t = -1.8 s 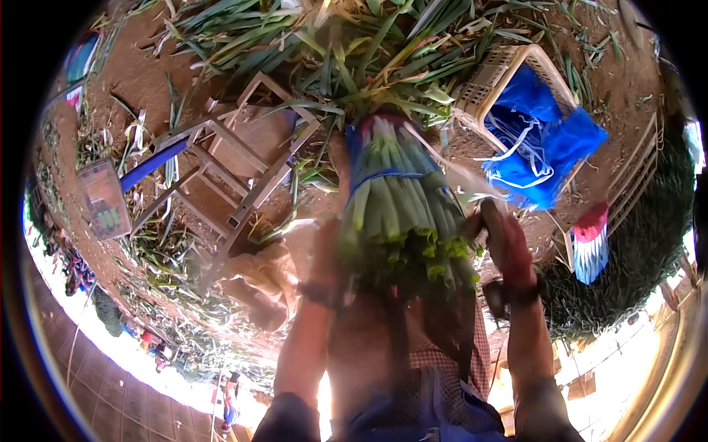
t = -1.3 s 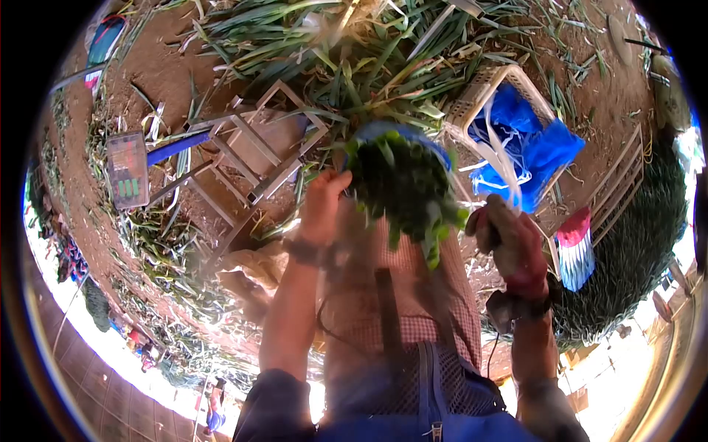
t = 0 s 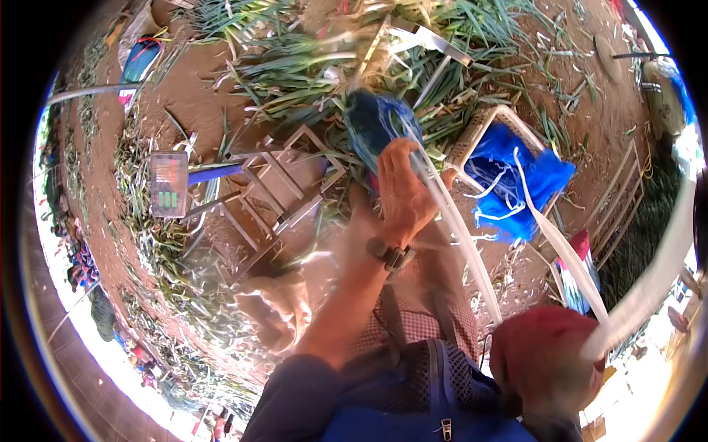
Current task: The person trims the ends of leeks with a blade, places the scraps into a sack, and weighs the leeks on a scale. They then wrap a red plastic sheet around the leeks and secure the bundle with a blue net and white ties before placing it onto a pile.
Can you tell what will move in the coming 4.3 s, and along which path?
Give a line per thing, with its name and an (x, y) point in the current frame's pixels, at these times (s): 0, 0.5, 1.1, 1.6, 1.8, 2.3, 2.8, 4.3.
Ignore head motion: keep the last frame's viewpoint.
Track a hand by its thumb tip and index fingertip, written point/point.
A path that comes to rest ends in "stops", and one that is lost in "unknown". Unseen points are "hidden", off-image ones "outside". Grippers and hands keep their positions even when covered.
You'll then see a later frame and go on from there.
leek bundle in blue net with red wrap: (382, 130) (393, 212) (418, 284) (436, 250) (440, 244) (466, 217) (472, 208) (448, 214)
left hand: (450, 173)/(415, 138) (440, 249)/(434, 288) outside/(436, 435) (366, 316)/(382, 317) (365, 306)/(372, 313) (416, 231)/(416, 214) (403, 233)/(396, 225) (419, 222)/(422, 231)
right hand: (602, 341)/(579, 375) (512, 179)/(507, 166) (428, 392)/(425, 381) (423, 325)/(419, 325) (433, 336)/(426, 326) (434, 339)/(425, 324) (480, 145)/(464, 147) (429, 252)/(430, 250)

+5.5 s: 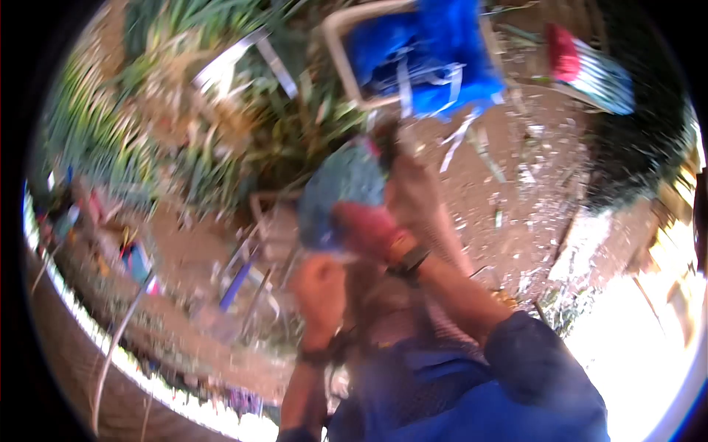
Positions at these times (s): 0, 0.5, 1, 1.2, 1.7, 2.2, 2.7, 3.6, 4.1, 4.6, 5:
leek bundle in blue net with red wrap: (343, 190) (398, 181) (398, 188) (398, 183) (518, 201) (628, 154) (657, 72) hidden (609, 38) (610, 37) (598, 33)
left hand: (332, 260)/(336, 259) (369, 241)/(371, 233) (393, 223)/(386, 204) (378, 212)/(375, 207) (554, 243)/(553, 234) unknown
right hand: (344, 230)/(339, 217) (374, 247)/(373, 235) (384, 236)/(380, 226) (390, 237)/(385, 225) (549, 201)/(539, 201) (629, 155)/(611, 134) (639, 61)/(621, 55) unknown

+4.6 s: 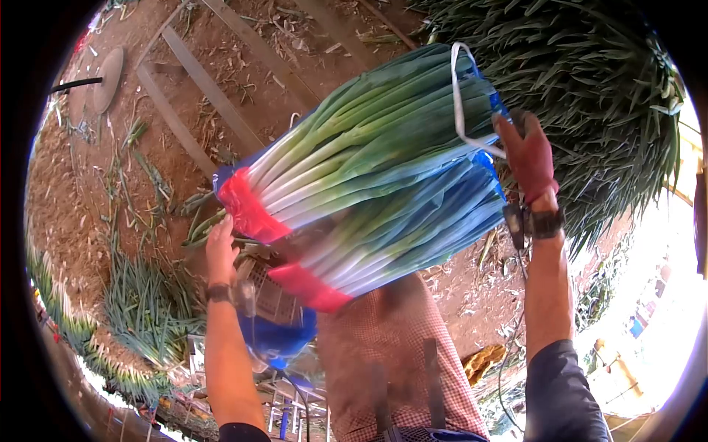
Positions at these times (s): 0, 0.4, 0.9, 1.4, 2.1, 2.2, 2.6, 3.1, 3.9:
leek bundle in blue net with red wrap: (360, 141) (342, 155) (338, 171) (341, 152) (323, 166) (321, 173) (306, 197) (298, 219) (298, 219)
left hand: (230, 216)/(228, 216) (248, 217)/(249, 210) (248, 248)/(246, 239) (290, 191)/(267, 179) (308, 183)/(282, 176) (308, 184)/(282, 177) (304, 219)/(282, 213) (363, 367)/(362, 364) (389, 413)/(394, 407)
right hand: (497, 119)/(503, 124) (463, 101)/(465, 90) (445, 105)/(456, 102) (410, 108)/(420, 82) (369, 136)/(364, 112) (369, 137)/(363, 114) (370, 134)/(364, 112) (362, 218)/(359, 196) (332, 394)/(336, 388)

